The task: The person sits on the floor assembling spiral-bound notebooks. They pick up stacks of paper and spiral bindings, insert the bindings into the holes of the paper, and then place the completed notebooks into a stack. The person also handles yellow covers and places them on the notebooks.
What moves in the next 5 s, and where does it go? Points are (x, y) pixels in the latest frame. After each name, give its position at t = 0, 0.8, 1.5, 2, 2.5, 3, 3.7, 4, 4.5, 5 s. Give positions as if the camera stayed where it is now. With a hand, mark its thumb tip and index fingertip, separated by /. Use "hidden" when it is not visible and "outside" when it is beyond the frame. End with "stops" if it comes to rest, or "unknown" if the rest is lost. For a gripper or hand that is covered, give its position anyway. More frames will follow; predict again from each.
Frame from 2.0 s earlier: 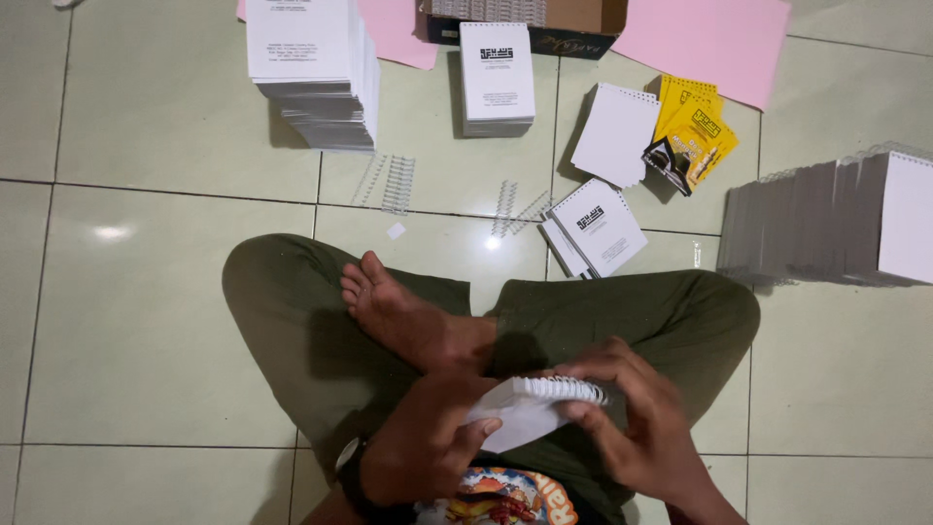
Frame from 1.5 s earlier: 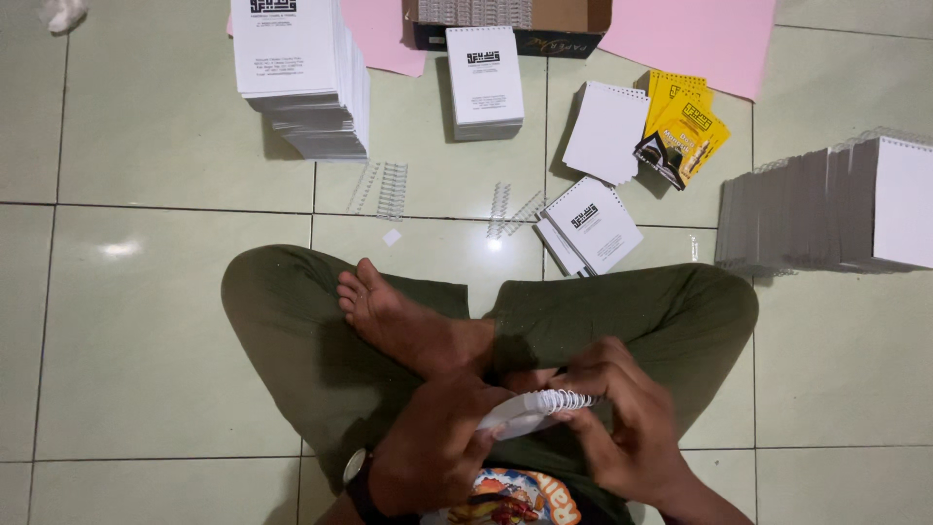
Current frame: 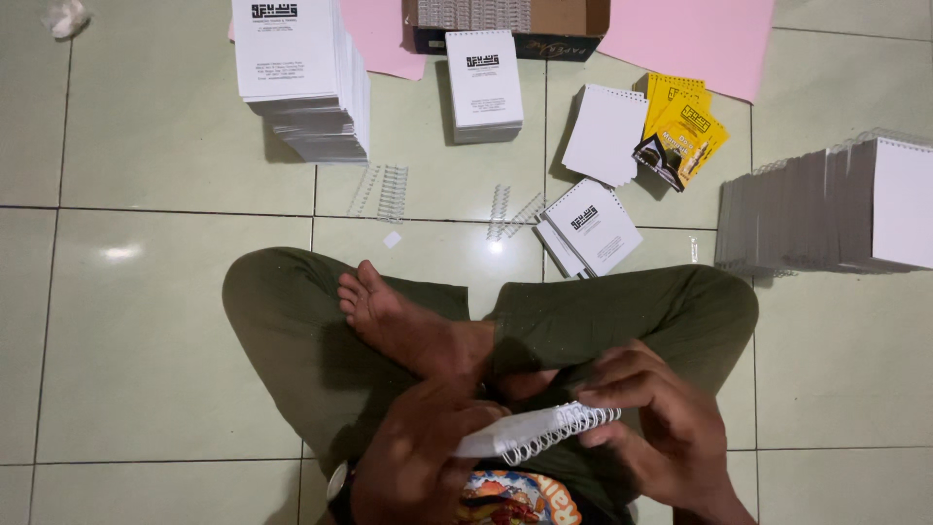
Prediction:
white spiral-bound notebook: (534, 432) (535, 428) (542, 425) (542, 413) (542, 409) (539, 409) (534, 414) (534, 404) (570, 398) (647, 369)
left hand: (476, 440)/(501, 417) (488, 441)/(514, 412) (504, 435)/(527, 416) (511, 432)/(527, 404) (488, 426)/(513, 399) (510, 419)/(530, 398) (516, 418)/(538, 397) (503, 418)/(516, 391) (542, 406)/(548, 378) (627, 370)/(626, 348)
right hand: (581, 441)/(584, 403) (568, 433)/(584, 421) (560, 426)/(553, 405) (564, 417)/(562, 391) (576, 413)/(579, 402) (568, 416)/(562, 369) (540, 400)/(545, 391) (557, 397)/(561, 388) (621, 392)/(608, 356) (697, 362)/(690, 351)

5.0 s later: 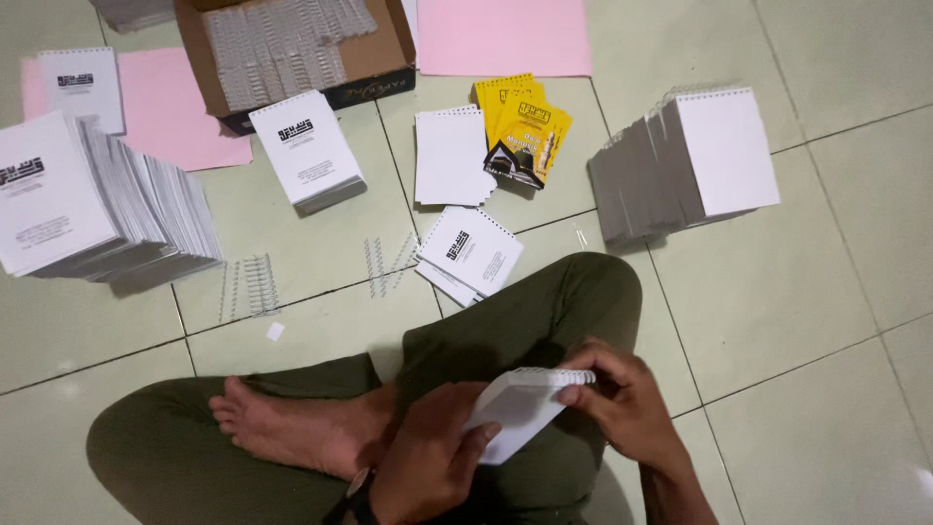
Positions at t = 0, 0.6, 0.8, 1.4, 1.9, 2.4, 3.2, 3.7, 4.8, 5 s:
white spiral-bound notebook: (522, 410) (608, 334) (742, 246) (740, 140) (733, 131) (734, 136) (730, 141) (731, 154) stops
set of punched white pages with black logo: (471, 249) (471, 249) (471, 249) (471, 249) (471, 249) (471, 249) (471, 249) (471, 249) (434, 281) (400, 315)
left hand: (492, 428)/(496, 396) (586, 351)/(570, 331) (635, 339)/(625, 309) (599, 340)/(600, 334) (597, 339)/(600, 335) (595, 340)/(599, 335) (592, 337)/(596, 335) (577, 334)/(583, 335) (434, 296)/(405, 276) (396, 329)/(372, 301)
right hand: (557, 395)/(554, 381) (612, 351)/(627, 335) (754, 262)/(769, 242) (755, 145)/(798, 98) (684, 155)/(738, 102) (684, 158)/(739, 107) (675, 141)/(756, 94) (614, 174)/(648, 142) (460, 283)/(461, 262) (426, 316)/(425, 290)

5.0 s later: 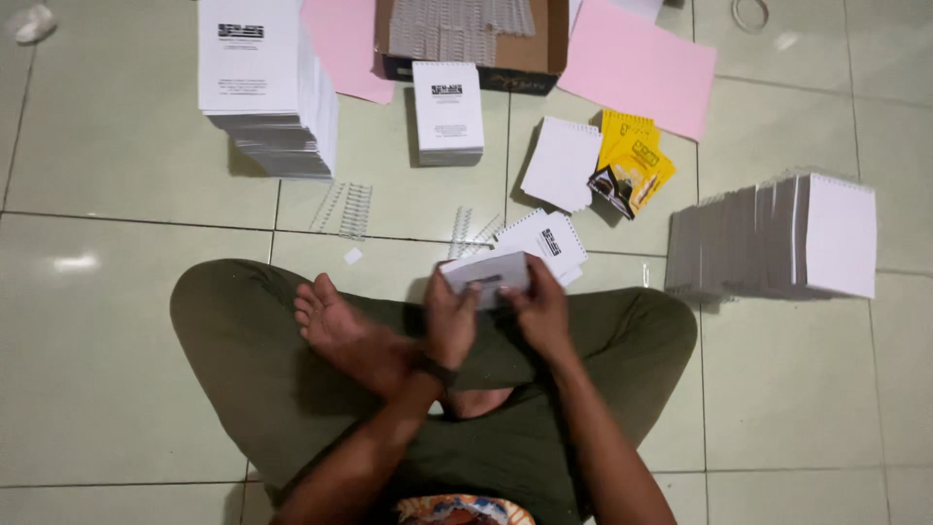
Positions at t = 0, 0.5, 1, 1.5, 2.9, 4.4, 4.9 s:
set of punched white pages with black logo: (485, 277) (415, 225) (416, 221) (435, 276) (434, 218) (440, 358) (454, 352)
yellow printed cover: (631, 176) (631, 176) (631, 176) (631, 176) (631, 176) (619, 177) (444, 351)
left hand: (476, 288)/(465, 256) (406, 231)/(393, 208) (402, 229)/(391, 214) (424, 266)/(390, 240) (420, 223)/(412, 211) (420, 348)/(424, 325) (429, 348)/(424, 310)
right hand: (501, 288)/(511, 265) (431, 232)/(438, 220) (426, 226)/(437, 219) (442, 288)/(454, 271) (436, 232)/(450, 223) (646, 194)/(639, 190) (446, 414)/(437, 382)

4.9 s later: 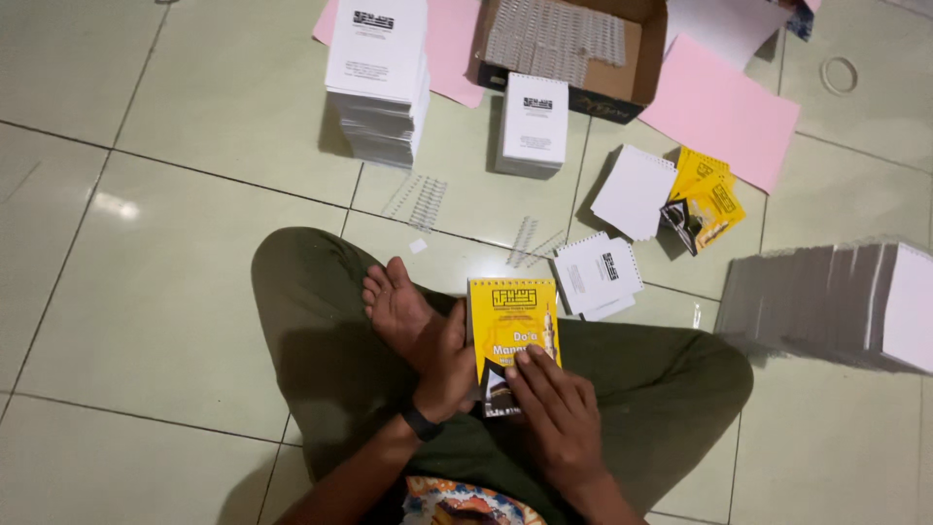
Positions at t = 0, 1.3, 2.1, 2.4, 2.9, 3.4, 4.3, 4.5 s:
set of punched white pages with black logo: (515, 351) (472, 348) (493, 337) (499, 328) (510, 195) (499, 193) (514, 249) (494, 227)
yellow printed cover: (515, 347) (472, 341) (468, 340) (458, 325) hidden hidden hidden hidden
blank white punched cover: (634, 191) (637, 185) (514, 310) (500, 323) (510, 204) (499, 203) (514, 249) (494, 227)
left hand: (492, 344)/(492, 306) (455, 329)/(458, 304) (456, 306)/(411, 296) (492, 321)/(479, 296) (491, 205)/(485, 184) (483, 202)/(471, 185) (506, 251)/(487, 223) (490, 238)/(471, 215)
right hand: (514, 408)/(510, 375) (630, 226)/(625, 203) (521, 373)/(520, 335) (528, 347)/(558, 293) (521, 213)/(527, 195) (508, 209)/(514, 201) (520, 265)/(536, 251) (562, 259)/(559, 229)

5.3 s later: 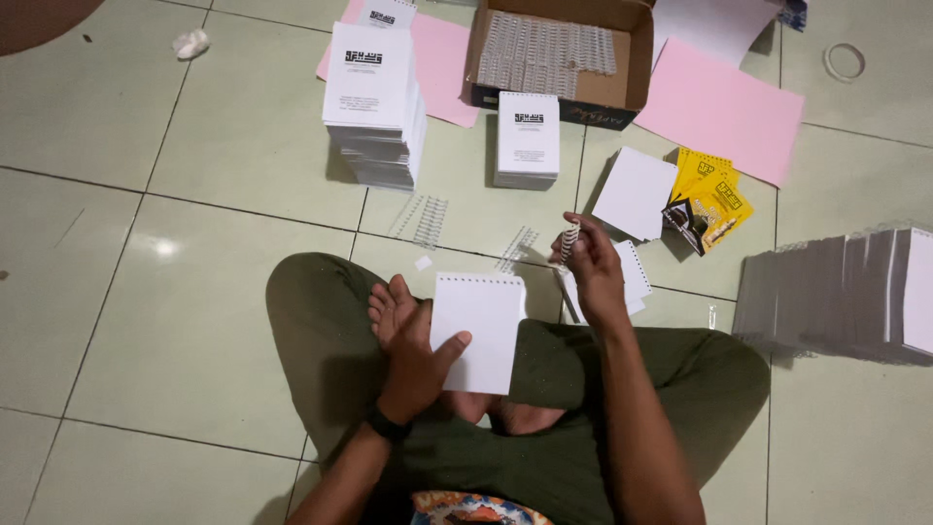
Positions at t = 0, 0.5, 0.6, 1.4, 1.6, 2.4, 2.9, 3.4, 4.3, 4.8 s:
set of punched white pages with black logo: (475, 332) (510, 372) (518, 381) (529, 407) (527, 409) (527, 433) (544, 445) (550, 434) (567, 415) (573, 436)
blank white punched cover: (475, 332) (510, 372) (518, 381) (529, 407) (527, 409) (527, 433) (544, 446) (550, 436) (567, 419) (568, 412)
white wire spiral binding: (569, 244) (617, 330) (618, 342) (556, 346) (552, 348) (561, 381) (577, 394) (586, 398) (597, 409) (611, 440)
left hand: (470, 331)/(448, 316) (503, 370)/(486, 343) (501, 379)/(497, 355) (514, 407)/(521, 366) (512, 408)/(522, 366) (510, 439)/(526, 393) (519, 452)/(522, 430) (521, 451)/(549, 406) (515, 443)/(563, 399) (528, 439)/(564, 413)
right hand: (577, 243)/(566, 221) (619, 338)/(604, 309) (640, 358)/(612, 327) (581, 378)/(588, 337) (575, 379)/(585, 329) (573, 410)/(566, 337) (565, 403)/(563, 392) (571, 408)/(568, 393) (588, 421)/(579, 399) (597, 443)/(598, 431)

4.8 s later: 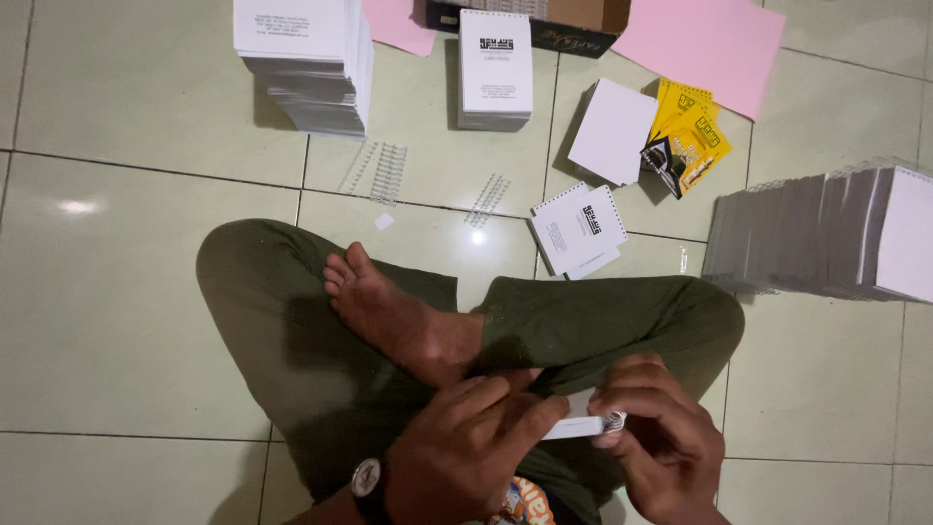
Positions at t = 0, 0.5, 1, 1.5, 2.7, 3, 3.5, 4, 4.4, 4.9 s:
set of punched white pages with black logo: (574, 424) (574, 398) (561, 366) (547, 369) (548, 430) (548, 436) (557, 452) (550, 449) (558, 444) (564, 432)
blank white punched cover: (561, 389) (560, 381) (559, 373) (545, 375) (544, 441) (547, 444) hidden hidden hidden hidden
white wire spiral binding: (614, 423) (604, 393) (596, 353) (580, 349) (594, 418) (596, 435) (587, 467) (591, 485) (591, 470) (583, 445)
left hand: (527, 436)/(564, 401) (550, 453)/(557, 382) (552, 403)/(548, 366) (514, 385)/(533, 359) (508, 439)/(541, 381) (491, 452)/(526, 418) outside/(537, 432) (531, 501)/(546, 434) outside/(544, 428) outside/(540, 419)
right hand: (600, 430)/(598, 413) (583, 400)/(582, 388) (575, 362)/(575, 350) (567, 355)/(572, 350) (601, 443)/(623, 421) (601, 447)/(605, 424) (605, 467)/(588, 439) (587, 473)/(583, 461) (578, 478)/(576, 452) (594, 458)/(612, 425)

